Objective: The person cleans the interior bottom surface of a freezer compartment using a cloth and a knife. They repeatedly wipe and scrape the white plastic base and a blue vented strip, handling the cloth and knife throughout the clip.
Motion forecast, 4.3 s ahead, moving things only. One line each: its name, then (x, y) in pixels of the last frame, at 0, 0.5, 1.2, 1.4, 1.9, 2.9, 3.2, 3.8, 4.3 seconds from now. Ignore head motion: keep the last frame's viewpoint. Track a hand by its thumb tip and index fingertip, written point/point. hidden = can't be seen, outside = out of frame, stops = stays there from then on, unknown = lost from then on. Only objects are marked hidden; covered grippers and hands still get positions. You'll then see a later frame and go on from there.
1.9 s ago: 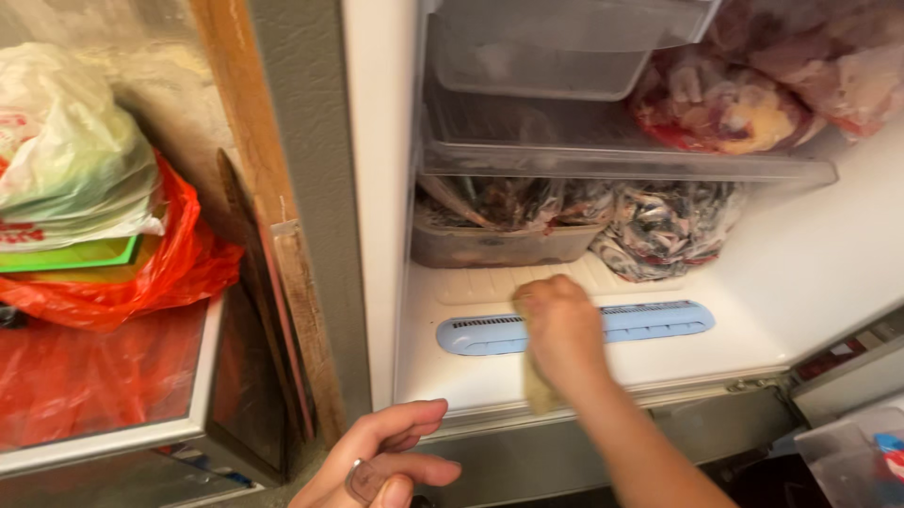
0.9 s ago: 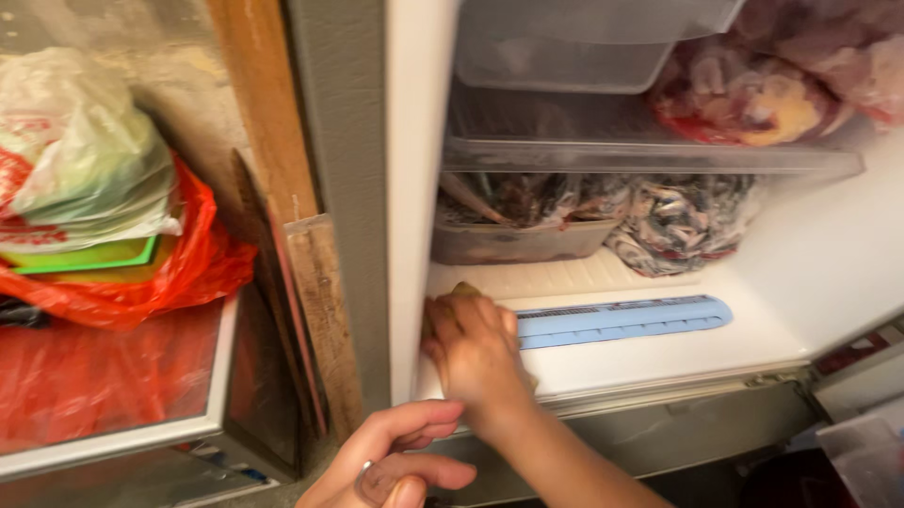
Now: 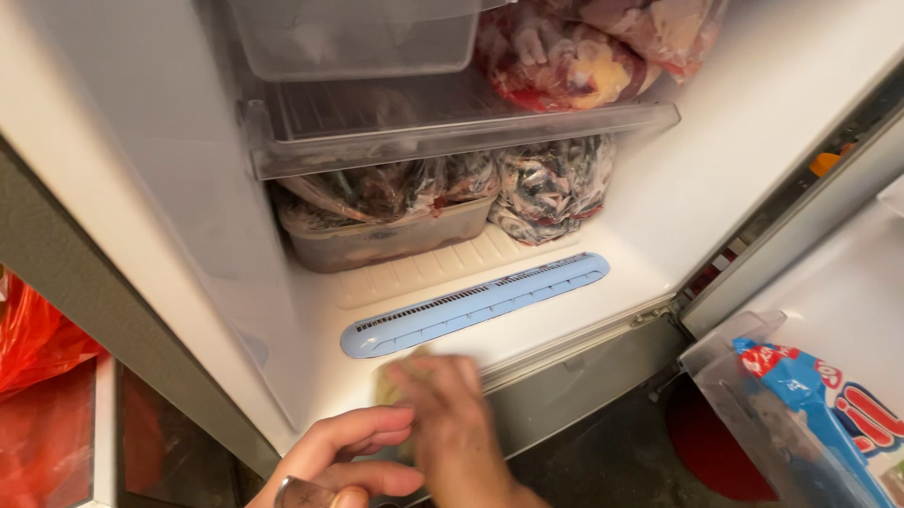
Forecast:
stained yellow-green cloth: (391, 388) (504, 352) (440, 400) (451, 371) (449, 400) (516, 449) (487, 422) (500, 425) (511, 409)
metal spoon with flat knife-like handle: (299, 494) (272, 505) (398, 405) (387, 369) (498, 369) (569, 322) (563, 361) (522, 353) (516, 340)
left hand: (351, 484)/(379, 426) (337, 490)/(366, 430) (390, 351)/(431, 356) (401, 355)/(438, 355) (428, 362)/(432, 346) (506, 382)/(492, 373) (469, 325)/(456, 317) (473, 368)/(474, 337) (487, 388)/(488, 331)
right hand: (425, 414)/(403, 373) (515, 316)/(515, 306) (465, 402)/(471, 382) (428, 451)/(442, 407) (484, 425)/(491, 389) (553, 353)/(554, 342) (575, 412)/(564, 339) (560, 401)/(524, 339) (545, 397)/(524, 330)

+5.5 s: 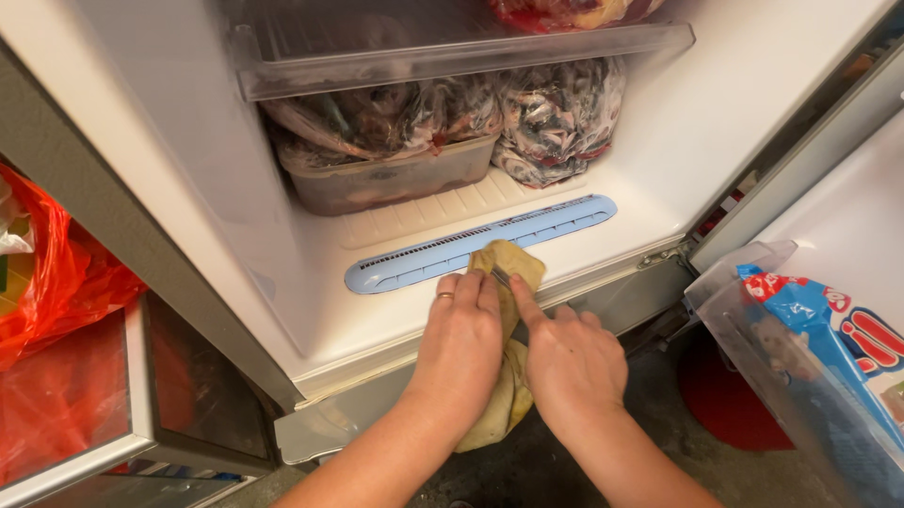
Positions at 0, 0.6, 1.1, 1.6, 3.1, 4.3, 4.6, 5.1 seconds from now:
stained yellow-green cloth: (508, 353) (507, 360) (492, 351) (493, 350) (545, 384) (548, 379) (545, 270) (557, 375)
metal spoon with flat knife-like handle: (508, 286) (502, 305) (492, 301) (494, 297) (542, 270) (540, 271) (568, 315) (583, 350)
left hand: (481, 328)/(484, 282) (473, 355)/(482, 303) (465, 328)/(471, 280) (473, 328)/(476, 283) (526, 322)/(529, 275) (524, 335)/(537, 277) (540, 343)/(557, 282) (537, 331)/(551, 273)
right hand: (551, 343)/(523, 277) (551, 363)/(516, 297) (531, 362)/(509, 293) (529, 358)/(511, 291) (584, 317)/(551, 269) (579, 309)/(548, 266) (571, 327)/(546, 290) (559, 303)/(531, 305)

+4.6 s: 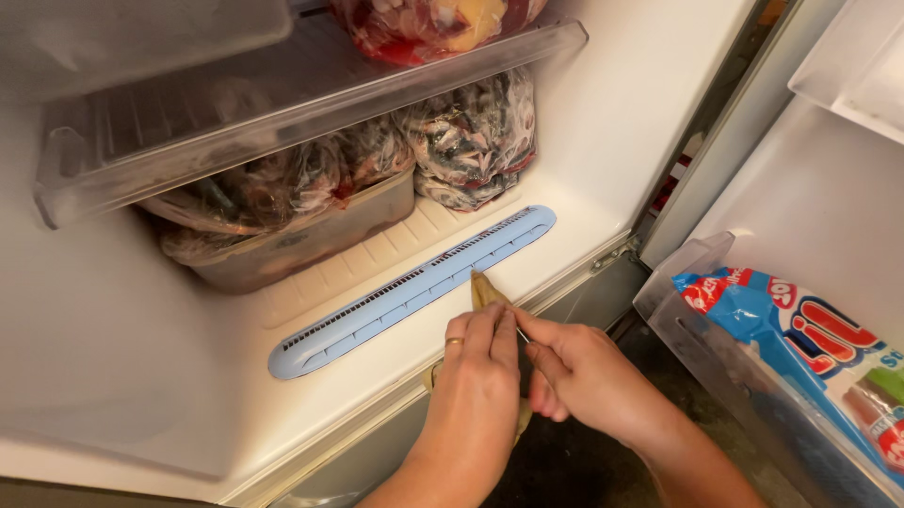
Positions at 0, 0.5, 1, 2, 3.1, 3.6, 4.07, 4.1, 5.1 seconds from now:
stained yellow-green cloth: (487, 296) (519, 409) (519, 405) (503, 424) (502, 368) (506, 366) (515, 384) (517, 385) (537, 412)
metal spoon with flat knife-like handle: (523, 336) (543, 373) (545, 364) (521, 358) (539, 306) (518, 285) (510, 284) (511, 284) (537, 283)
left hand: (496, 376)/(502, 307) (491, 362)/(495, 298) (488, 358)/(492, 298) (489, 350)/(499, 292) (456, 315)/(468, 277) (455, 301)/(469, 265) (487, 336)/(497, 291) (488, 340)/(500, 292) (513, 334)/(533, 299)
right hand: (527, 350)/(497, 312) (510, 327)/(483, 332) (509, 320)/(481, 316) (512, 317)/(509, 303) (586, 367)/(553, 321) (575, 345)/(526, 286) (557, 346)/(522, 287) (557, 347)/(523, 288) (580, 331)/(544, 272)

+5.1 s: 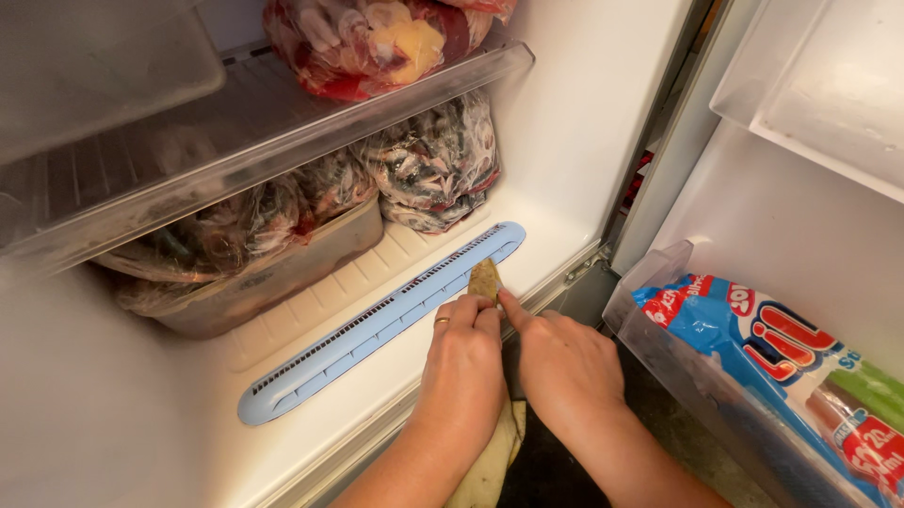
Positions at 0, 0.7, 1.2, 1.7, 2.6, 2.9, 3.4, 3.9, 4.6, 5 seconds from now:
stained yellow-green cloth: (504, 430) (505, 425) (509, 426) (491, 411) (493, 397) (491, 404) (495, 403) (506, 414) (508, 406) (480, 378)
metal spoon with flat knife-like handle: (500, 299) (506, 300) (494, 284) (507, 301) (495, 287) (490, 282) (489, 304) (510, 275) (518, 269) (507, 333)
left hand: (477, 353)/(495, 317) (481, 358)/(500, 326) (483, 355)/(498, 319) (461, 362)/(462, 324) (467, 302)/(457, 303) (472, 316)/(462, 304) (469, 346)/(462, 346) (492, 312)/(492, 305) (492, 324)/(495, 304) (437, 339)/(440, 330)
right hand: (544, 344)/(506, 288) (559, 364)/(514, 299) (533, 340)/(501, 286) (566, 370)/(516, 305) (534, 330)/(503, 285) (529, 328)/(498, 285) (549, 360)/(495, 304) (544, 324)/(516, 274) (552, 322)/(524, 270) (517, 358)/(501, 324)

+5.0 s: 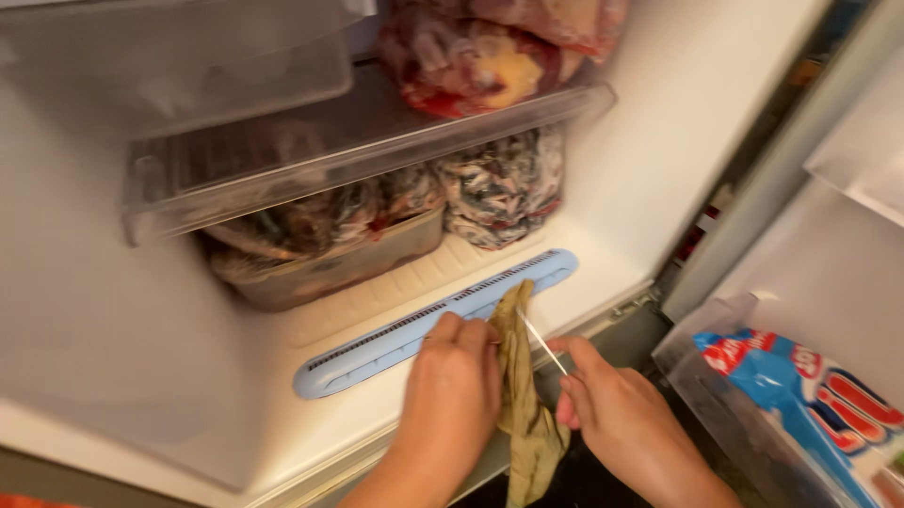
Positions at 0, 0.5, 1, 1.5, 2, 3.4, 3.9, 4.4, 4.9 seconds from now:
stained yellow-green cloth: (524, 395) (436, 407) (402, 460) (411, 422) (418, 400) (407, 391) (441, 394) (459, 381) (478, 357)
metal spoon with flat knife-like handle: (552, 356) (477, 343) (432, 383) (437, 305) (425, 320) (457, 277) (455, 286) (443, 297) (525, 251)
left hand: (486, 349)/(491, 342) (355, 330)/(358, 325) (306, 438)/(314, 432) (348, 326)/(344, 318) (360, 289)/(354, 282) (306, 332)/(302, 320) (397, 402)/(397, 370) (425, 405)/(417, 361) (461, 388)/(456, 357)
right hand: (560, 382)/(547, 345) (462, 383)/(473, 380) (462, 435)/(449, 395) (438, 336)/(433, 311) (490, 332)/(448, 311) (484, 289)/(447, 270) (480, 292)/(446, 291) (489, 291)/(443, 292) (528, 255)/(543, 258)

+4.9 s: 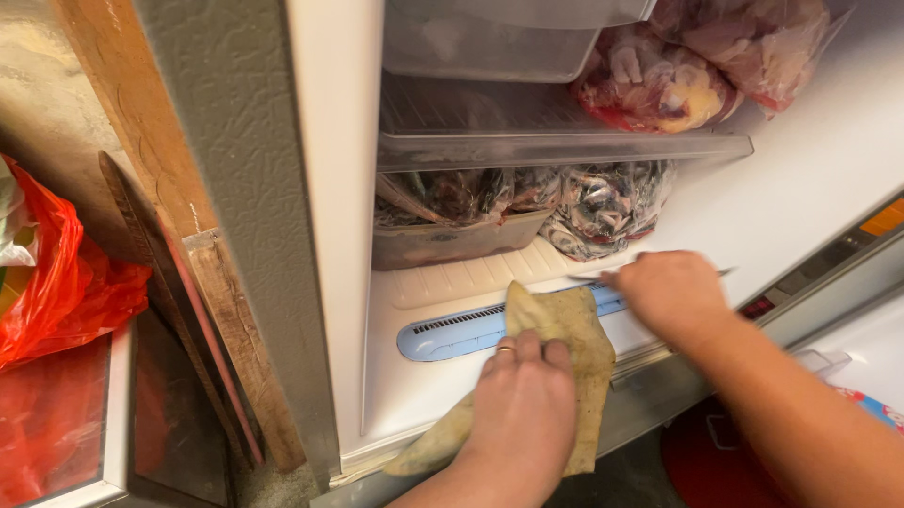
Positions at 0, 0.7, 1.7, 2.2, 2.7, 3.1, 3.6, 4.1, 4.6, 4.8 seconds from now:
stained yellow-green cloth: (572, 370) (532, 379) (554, 377) (605, 409) (573, 400) (551, 383) (589, 394) (589, 384) stops
metal spoon with flat knife-like handle: (607, 279) (543, 308) (591, 291) (606, 312) (660, 301) (571, 319) (568, 305) (572, 292) (567, 291) (563, 292)
left hand: (549, 395)/(548, 365) (448, 324)/(456, 287) (509, 345)/(506, 293) (572, 410)/(556, 345) (546, 329)/(532, 320) (489, 304)/(483, 286) (538, 381)/(528, 343) (549, 375)/(536, 331) (547, 382)/(533, 338) (544, 384)/(530, 345)
right hand: (613, 284)/(621, 290) (594, 305)/(545, 300) (605, 306)/(587, 289) (596, 379)/(595, 380) (646, 337)/(633, 336) (630, 359)/(571, 313) (607, 320)/(549, 300) (615, 301)/(550, 289) (600, 313)/(536, 295) (597, 312)/(533, 297)

